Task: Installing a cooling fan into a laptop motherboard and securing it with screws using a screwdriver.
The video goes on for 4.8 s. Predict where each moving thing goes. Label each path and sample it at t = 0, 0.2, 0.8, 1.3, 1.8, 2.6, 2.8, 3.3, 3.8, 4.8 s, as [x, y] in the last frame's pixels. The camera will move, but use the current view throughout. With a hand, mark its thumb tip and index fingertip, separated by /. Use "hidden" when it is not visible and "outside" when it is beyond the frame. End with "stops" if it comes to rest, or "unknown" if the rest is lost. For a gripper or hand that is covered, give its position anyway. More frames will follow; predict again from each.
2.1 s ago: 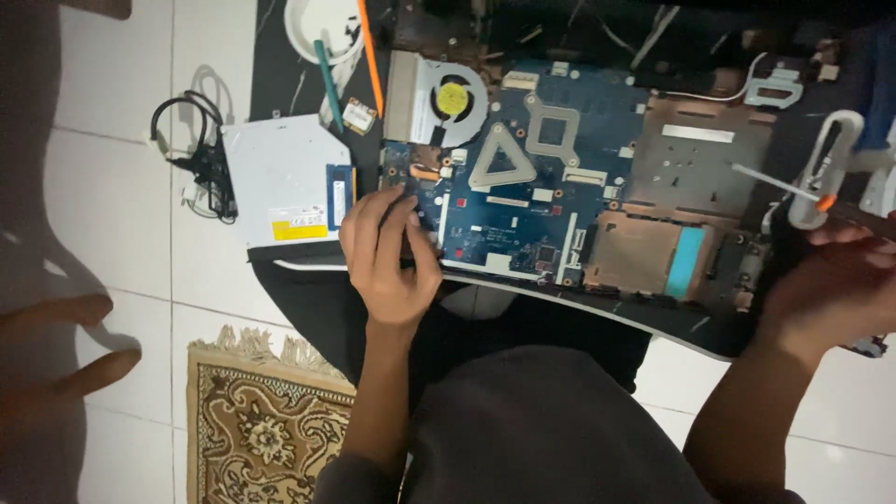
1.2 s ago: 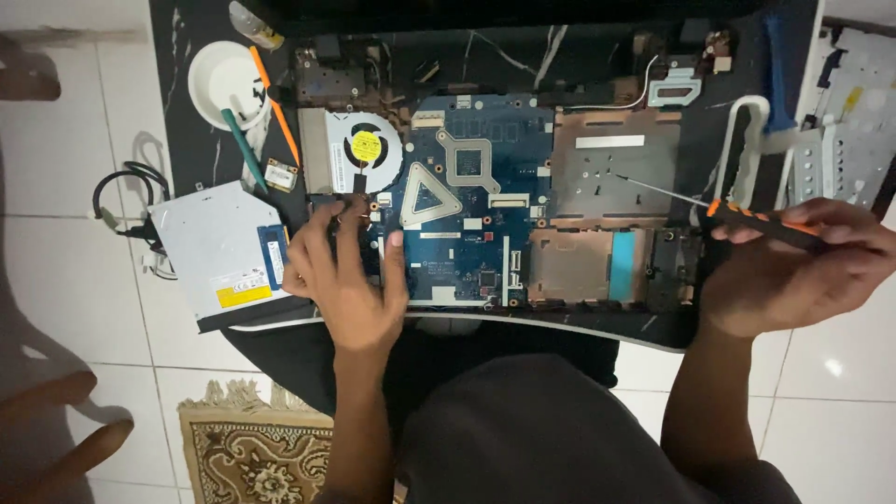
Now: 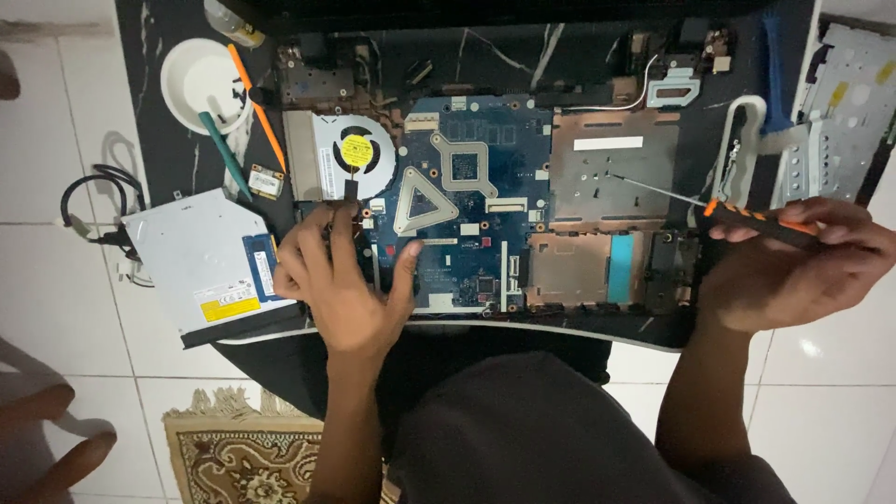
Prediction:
orange and black screwdriver: [718, 210] [704, 219] [695, 224] [753, 218] [739, 212] [726, 212] [731, 236] [685, 282] [649, 298] [394, 253]
small black screw: hidden hidden hidden hidden hidden [612, 178] [606, 211] [538, 258] [506, 284] hidden
left hand: [416, 243]/[352, 205] [416, 241]/[354, 207] [489, 240]/[465, 211] [581, 205]/[581, 191] [586, 208]/[588, 187] [574, 209]/[585, 200] [597, 229]/[604, 213] [519, 272]/[528, 251] [476, 303]/[485, 279] [343, 234]/[343, 226]
right hand: [849, 253]/[825, 238] [847, 260]/[812, 241] [840, 259]/[801, 240] outside/[861, 238] [888, 246]/[841, 233] [870, 246]/[833, 233] [863, 275]/[838, 258] [849, 332]/[800, 310] [809, 362]/[766, 327] [483, 277]/[476, 239]

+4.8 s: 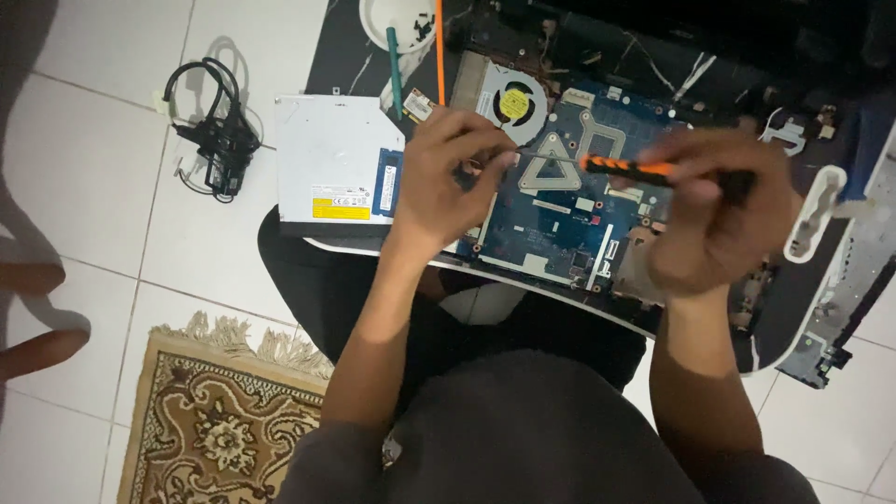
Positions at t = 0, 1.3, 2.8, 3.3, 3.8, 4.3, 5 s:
orange and black screwdriver: [599, 165] [528, 135] [522, 145] [526, 137] [524, 133] [530, 142] [537, 132]
left hand: [515, 155]/[515, 149] [482, 157]/[496, 152] [495, 151]/[511, 152] [486, 151]/[516, 143] [486, 154]/[517, 140] [504, 153]/[512, 160] [484, 158]/[521, 148]
right hand: [704, 189]/[682, 168] [527, 156]/[533, 123] [497, 171]/[500, 114] [512, 158]/[506, 136] [481, 164]/[537, 122] [477, 181]/[519, 108] [487, 146]/[537, 125]

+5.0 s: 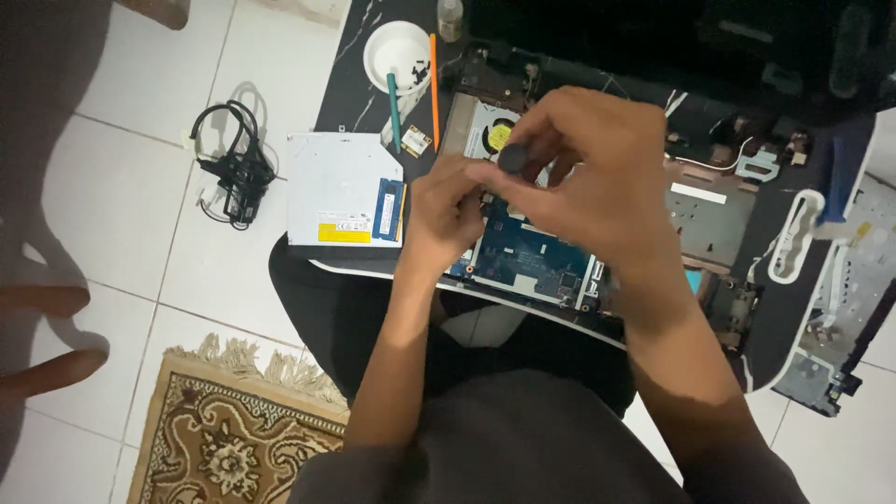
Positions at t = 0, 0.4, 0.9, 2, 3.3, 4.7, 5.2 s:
orange and black screwdriver: [510, 160] [510, 161] [501, 167] [495, 158] [834, 268] [776, 283] [769, 284]
left hand: [474, 185]/[505, 175] [479, 180]/[498, 167] [478, 178]/[491, 186] [476, 181]/[492, 187] [500, 186]/[501, 158] [645, 245]/[665, 233] [647, 252]/[657, 241]
right hand: [466, 173]/[510, 154] [473, 176]/[517, 152] [477, 179]/[504, 156] [478, 190]/[477, 140] outside outside outside

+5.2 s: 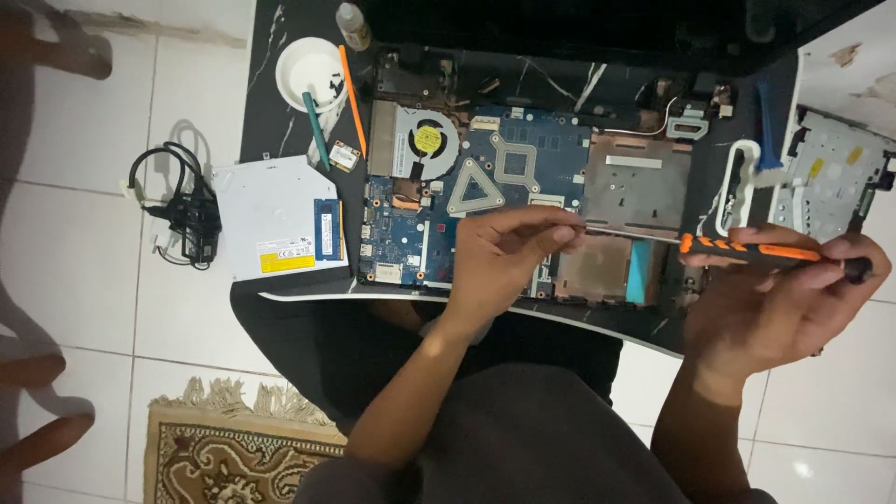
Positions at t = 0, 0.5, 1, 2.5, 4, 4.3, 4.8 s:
orange and black screwdriver: [696, 245] [695, 251] [661, 255] [414, 57] [434, 63] [432, 62] [426, 68]
small black screw: [582, 228] [576, 232] [556, 226] hidden hidden hidden hidden
left hand: [568, 234]/[576, 221] [559, 235]/[566, 220] [538, 227]/[546, 217] [409, 115]/[424, 96] [404, 113]/[414, 96] stops
right hand: [828, 266]/[825, 249] [831, 275]/[825, 255] [781, 291]/[797, 285] [416, 55]/[398, 27] [447, 61]/[440, 31] [445, 58]/[441, 28] [439, 62]/[436, 34]

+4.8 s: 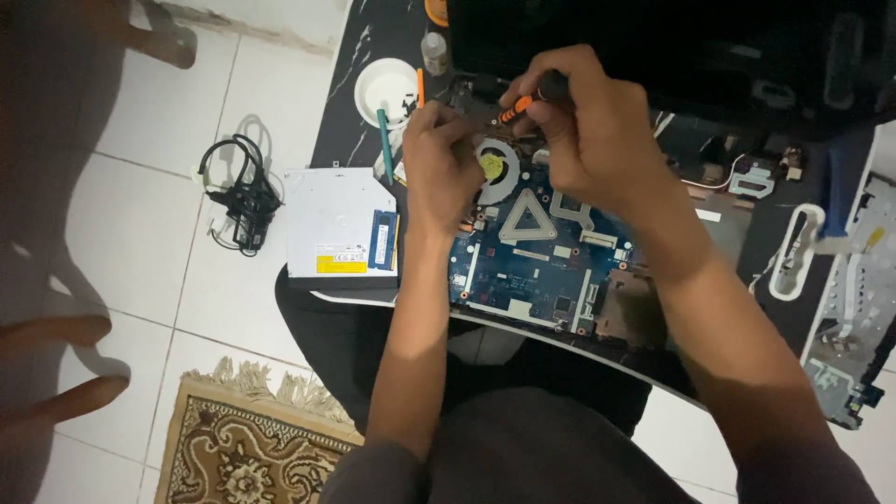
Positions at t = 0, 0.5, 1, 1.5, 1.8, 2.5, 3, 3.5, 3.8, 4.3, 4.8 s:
orange and black screwdriver: [512, 112] [513, 111] [514, 107] [508, 104] [493, 101] [502, 88] [502, 85] [490, 90] [480, 78] [487, 96] [479, 89]
left hand: [469, 138]/[487, 122] [478, 132]/[491, 121] [471, 137]/[490, 128] [467, 138]/[485, 125] [469, 134]/[493, 128] [466, 143]/[488, 127] [459, 132]/[473, 120] [472, 122]/[489, 106] [473, 125]/[481, 106] [474, 118]/[487, 103] [467, 128]/[486, 108]
right hand: [527, 109]/[526, 81] [526, 109]/[526, 82] [525, 104]/[523, 76] [494, 119]/[500, 90] [489, 108]/[489, 85] [509, 84]/[502, 55] [501, 81]/[485, 45] [464, 109]/[462, 56] [456, 105]/[487, 56] [465, 119]/[458, 54] [476, 102]/[464, 57]

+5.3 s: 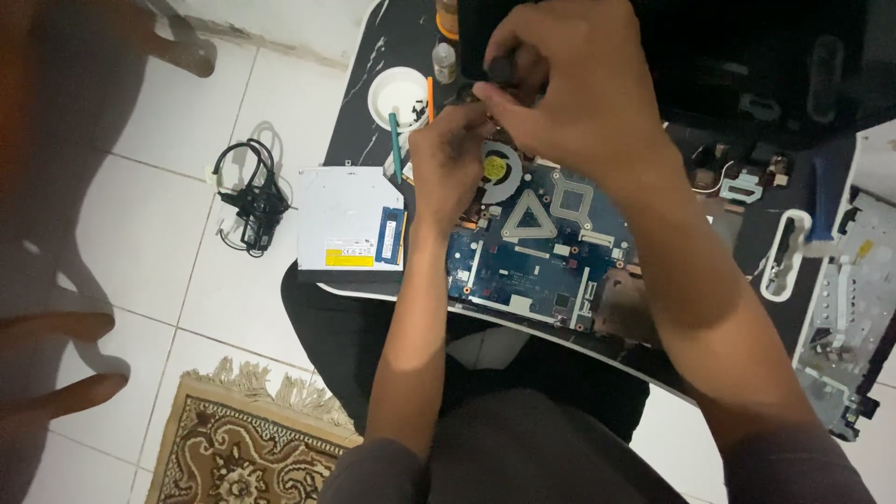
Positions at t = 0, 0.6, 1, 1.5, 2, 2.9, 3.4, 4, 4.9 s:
orange and black screwdriver: [497, 77] [493, 74] [491, 76] [491, 103] [504, 83] [511, 86] [592, 159] [732, 354] [750, 390]
left hand: [481, 130]/[499, 113] [479, 132]/[502, 110] [482, 130]/[500, 116] [480, 128]/[498, 125] [477, 131]/[502, 123] [475, 131]/[496, 112] [448, 233]/[472, 211] [460, 245]/[476, 226] [453, 214]/[482, 210]
right hand: [475, 91]/[494, 62] [464, 86]/[505, 54] [467, 81]/[495, 64] [496, 101]/[477, 76] [460, 95]/[502, 65] [483, 92]/[498, 77] [637, 112]/[659, 95] [823, 295]/[795, 305] [774, 294]/[752, 295]

